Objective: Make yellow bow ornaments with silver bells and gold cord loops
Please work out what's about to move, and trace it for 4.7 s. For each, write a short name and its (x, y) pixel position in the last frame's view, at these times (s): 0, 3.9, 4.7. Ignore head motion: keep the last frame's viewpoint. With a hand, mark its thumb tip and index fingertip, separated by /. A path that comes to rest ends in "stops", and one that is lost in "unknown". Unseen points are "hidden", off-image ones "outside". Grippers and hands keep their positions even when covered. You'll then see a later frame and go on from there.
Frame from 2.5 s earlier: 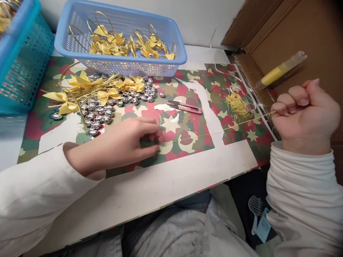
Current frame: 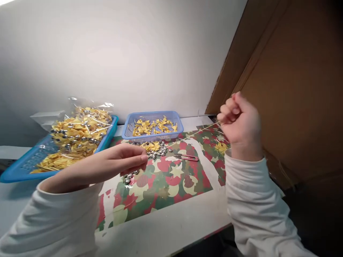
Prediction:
long thin yellow cord: (182, 138) outside (231, 86)
left hand: (151, 158)/(136, 174) (233, 143)/(222, 141) unknown

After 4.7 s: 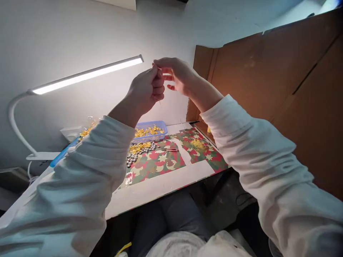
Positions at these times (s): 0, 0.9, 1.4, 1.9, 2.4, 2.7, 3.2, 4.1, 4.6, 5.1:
long thin yellow cord: (160, 106) (129, 163) (137, 167) (146, 170) (148, 172) (149, 171) (148, 171) (147, 171) (143, 171) (139, 173)
right hand: (152, 61)/(157, 66) (169, 156)/(177, 159) (175, 160)/(175, 157) (154, 172)/(154, 173) (151, 173)/(151, 174) stops

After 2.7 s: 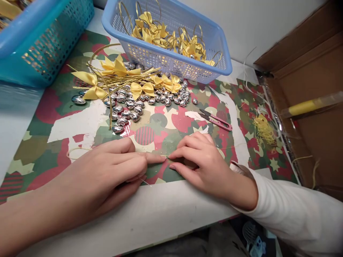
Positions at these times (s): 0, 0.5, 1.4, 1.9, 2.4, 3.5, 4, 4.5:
long thin yellow cord: (166, 157) (164, 156) (163, 154) (153, 158) (143, 161) (114, 144) (119, 128) (129, 155)
right hand: (169, 163)/(170, 163) (171, 163)/(170, 162) (169, 162)/(170, 159) (162, 161)/(169, 159) (163, 154)/(169, 157) (190, 177)/(190, 180) (219, 163)/(215, 165) (234, 170)/(236, 175)

